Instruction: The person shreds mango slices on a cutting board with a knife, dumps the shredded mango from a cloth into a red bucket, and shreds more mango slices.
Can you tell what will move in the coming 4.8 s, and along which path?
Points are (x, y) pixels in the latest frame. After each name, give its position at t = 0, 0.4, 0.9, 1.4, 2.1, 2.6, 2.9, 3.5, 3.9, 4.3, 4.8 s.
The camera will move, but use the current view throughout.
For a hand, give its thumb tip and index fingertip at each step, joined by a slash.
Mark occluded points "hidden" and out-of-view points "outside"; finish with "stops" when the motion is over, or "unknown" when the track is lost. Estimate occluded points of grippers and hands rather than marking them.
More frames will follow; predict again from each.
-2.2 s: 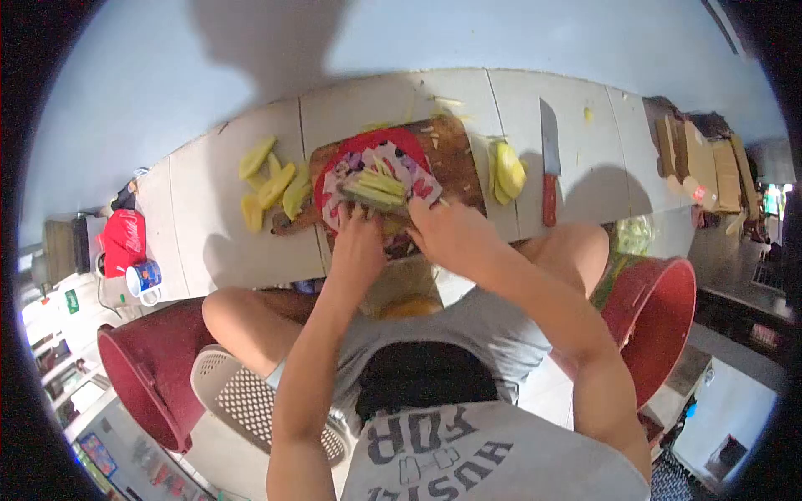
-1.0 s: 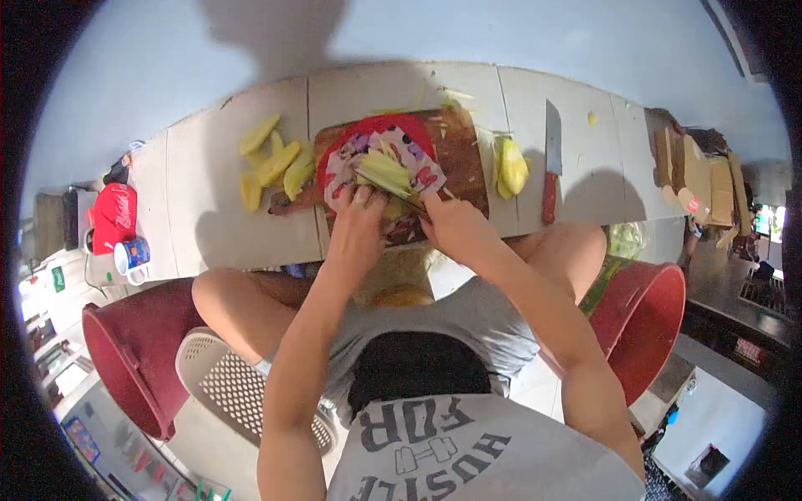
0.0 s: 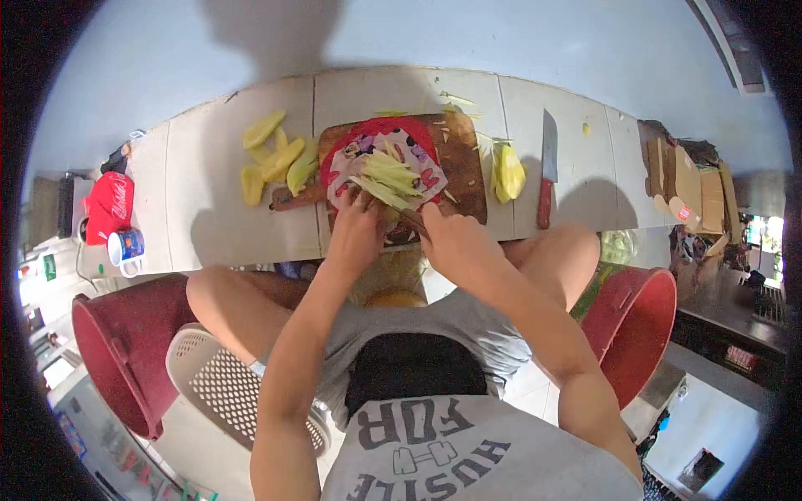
crinkle-cut knife with brown handle: (396, 209) (395, 203) (397, 214) (391, 214) (392, 221) (390, 227) (387, 226) (391, 226) (386, 232) stops
left hand: (376, 218)/(387, 190) (379, 226)/(385, 196) (377, 225)/(385, 201) (376, 226)/(381, 209) (379, 229)/(383, 213) (375, 229)/(379, 214) (373, 234)/(380, 213) (371, 233)/(375, 219) (367, 231)/(373, 215) stops
right hand: (423, 231)/(432, 213) (424, 234)/(433, 217) (426, 247)/(436, 233) (420, 241)/(430, 227) (418, 254)/(429, 234) (417, 256)/(428, 239) (414, 259)/(424, 240) (411, 254)/(421, 240) (409, 265)/(422, 250) (407, 261)/(418, 249) (403, 262)/(415, 250)

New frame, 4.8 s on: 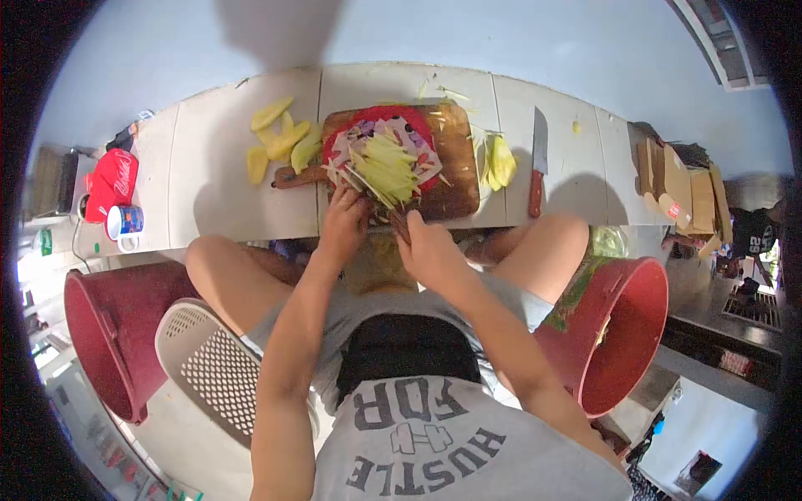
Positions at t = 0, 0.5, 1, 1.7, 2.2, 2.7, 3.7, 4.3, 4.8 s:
crinkle-cut knife with brown handle: (383, 207) (418, 189) (425, 184) (460, 158) (412, 110) (410, 95) (698, 304) (651, 296) (674, 305)
red-edged cartoon print cloth: (381, 153) (381, 153) (381, 153) (381, 153) (376, 155) (376, 150) (662, 295) (597, 308) (619, 308)
bunch of shredded mango strips: (383, 169) (387, 173) (395, 167) (391, 168) (387, 168) (388, 169) (638, 337) hidden hidden
left hand: (362, 211)/(370, 198) (368, 187)/(368, 179) (383, 212)/(406, 191) (345, 166)/(342, 137) (347, 182)/(336, 183) (358, 168)/(357, 170) (684, 315)/(680, 308) (636, 256)/(635, 245) (347, 159)/(352, 152)
right hand: (399, 236)/(411, 224) (439, 218)/(448, 198) (446, 218)/(439, 200) (470, 216)/(484, 190) (433, 155)/(434, 145) (423, 149)/(436, 131) (666, 323)/(677, 320) (621, 300)/(640, 306) (595, 305)/(615, 304)

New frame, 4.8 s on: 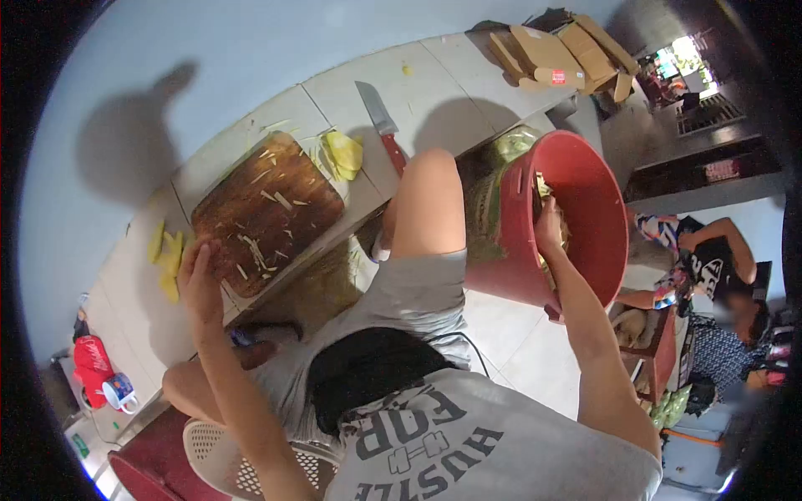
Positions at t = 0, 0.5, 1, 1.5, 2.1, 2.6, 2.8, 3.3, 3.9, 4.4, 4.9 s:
crinkle-cut knife with brown handle: (605, 162) (635, 154) (620, 39) (190, 98) (267, 220) (268, 231) (281, 237) (280, 234) (264, 232) stops
red-edged cartoon print cloth: (549, 202) (571, 187) (548, 143) (241, 136) (262, 202) stops
peeled mango slice: (157, 240) (157, 240) (157, 240) (157, 240) (157, 235) (225, 240) (252, 231) (262, 233) stops
left hand: (204, 247)/(208, 238) (191, 259)/(195, 249) (177, 271)/(182, 262) (167, 295)/(172, 289) (154, 245)/(146, 234) (223, 244)/(231, 246) (253, 236)/(253, 239) (265, 242)/(257, 232) (266, 251)/(249, 234) stops
right hand: (527, 214)/(546, 199) (606, 181)/(635, 164) (601, 92)/(619, 62) (238, 159)/(225, 110) (288, 246)/(291, 218) (285, 255)/(288, 233) (291, 255)/(295, 235) (295, 256)/(305, 244) (290, 265)/(304, 252) (281, 257)/(291, 242) (281, 258)/(293, 251)

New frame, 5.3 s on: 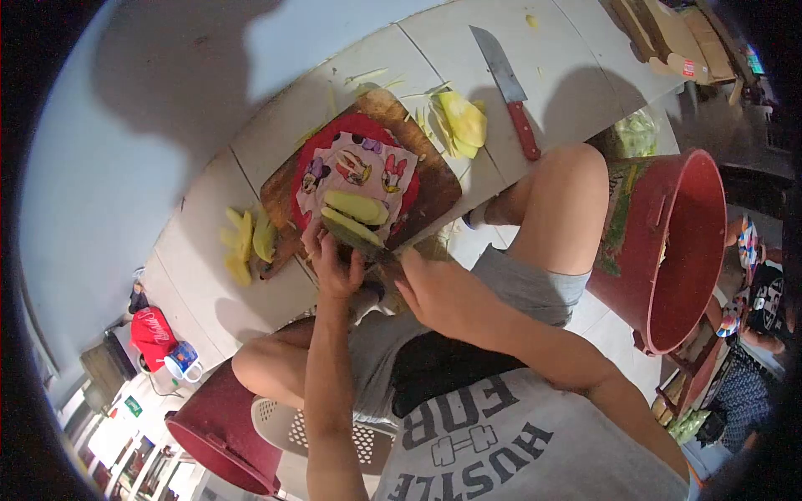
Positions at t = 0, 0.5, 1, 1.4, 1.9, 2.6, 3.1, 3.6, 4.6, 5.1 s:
crinkle-cut knife with brown handle: (363, 245) (367, 252) (370, 244) (412, 250) (429, 238) (391, 234) (343, 222) (343, 223) (355, 229) (349, 238)
peeled mango slice: (353, 215) (356, 217) (357, 219) (357, 226) (369, 226) (352, 235) (353, 243) (348, 238) (351, 222) (346, 223)
left hand: (361, 242)/(338, 224) (356, 242)/(339, 224) (356, 240)/(338, 226) (355, 232)/(340, 220) (392, 218)/(369, 191) (354, 254)/(339, 233) (360, 244)/(353, 217) (359, 244)/(358, 214) (357, 242)/(352, 216) (356, 249)/(353, 223)
right hand: (396, 281)/(412, 267) (404, 291)/(420, 278) (398, 273)/(413, 256) (423, 284)/(438, 266) (461, 290)/(474, 270) (417, 264)/(433, 248) (386, 242)/(392, 216) (396, 227)/(388, 206) (400, 239)/(404, 213) (392, 256)/(399, 233)

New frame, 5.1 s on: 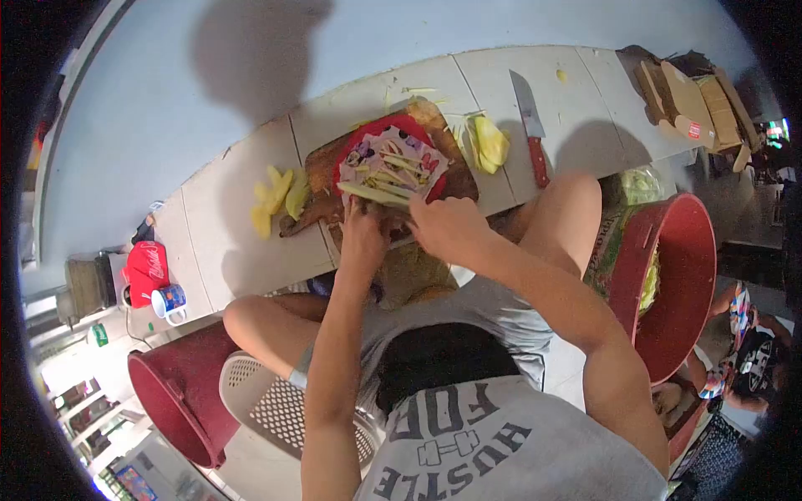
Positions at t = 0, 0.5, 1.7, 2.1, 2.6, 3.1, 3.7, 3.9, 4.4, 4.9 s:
crinkle-cut knife with brown handle: (382, 202) (386, 209) (386, 217) (390, 220) (380, 222) (375, 218) (384, 201) (416, 176) (399, 192) (432, 214)
left hand: (381, 221)/(385, 197) (381, 223)/(385, 198) (372, 223)/(379, 204) (368, 226)/(375, 208) (369, 229)/(373, 212) (369, 230)/(372, 216) (367, 223)/(369, 212) (369, 198)/(371, 189) (368, 235)/(386, 207) (361, 205)/(376, 173)
right hand: (414, 225)/(424, 208) (417, 230)/(428, 215) (406, 233)/(418, 219) (411, 243)/(424, 229) (406, 249)/(421, 237) (401, 247)/(417, 234) (411, 232)/(427, 220) (435, 218)/(448, 199) (435, 237)/(430, 209) (474, 257)/(471, 225)

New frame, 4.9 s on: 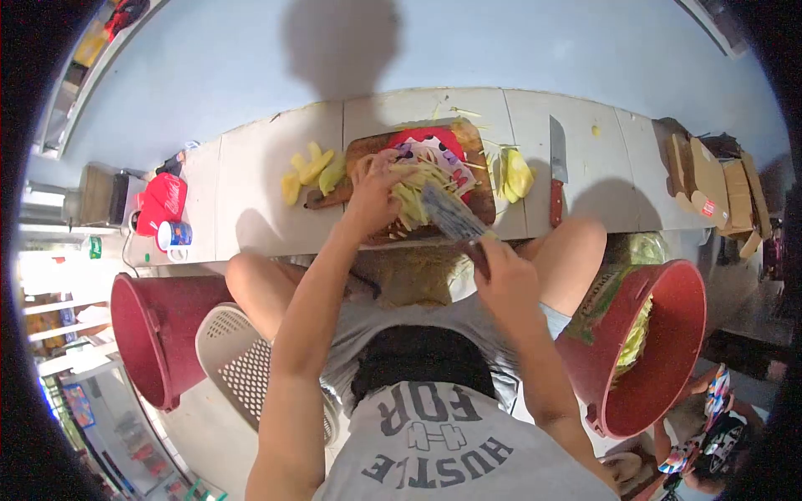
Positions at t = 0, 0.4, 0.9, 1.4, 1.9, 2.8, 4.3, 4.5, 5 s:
crinkle-cut knife with brown handle: (454, 218) (462, 137) (460, 128) (469, 121) (703, 195) (708, 305) (415, 192) (418, 201) (409, 197)
red-edged cartoon print cloth: (426, 167) (419, 174) (416, 172) (422, 166) (598, 184) (664, 241) (411, 171) stops
peeled mango slice: (416, 189) (414, 187) (415, 188) (426, 182) (618, 215) hidden hidden hidden hidden
peeled mango slice: (289, 189) (289, 189) (289, 189) (289, 189) (289, 189) (289, 189) (385, 175) (400, 188) (393, 197)
left hand: (391, 197)/(412, 171) (383, 207)/(373, 207) (392, 197)/(392, 198) (389, 182)/(388, 188) (584, 189)/(584, 190) (682, 206)/(682, 214) (385, 191)/(382, 161) (399, 209)/(397, 186) (393, 209)/(390, 192)
right hand: (481, 266)/(485, 235) (470, 181)/(474, 162) (452, 175)/(467, 148) (452, 150)/(478, 137) (665, 218)/(695, 209) (694, 320)/(701, 317) (424, 225)/(439, 206) (425, 230)/(438, 215) (422, 239)/(437, 219)

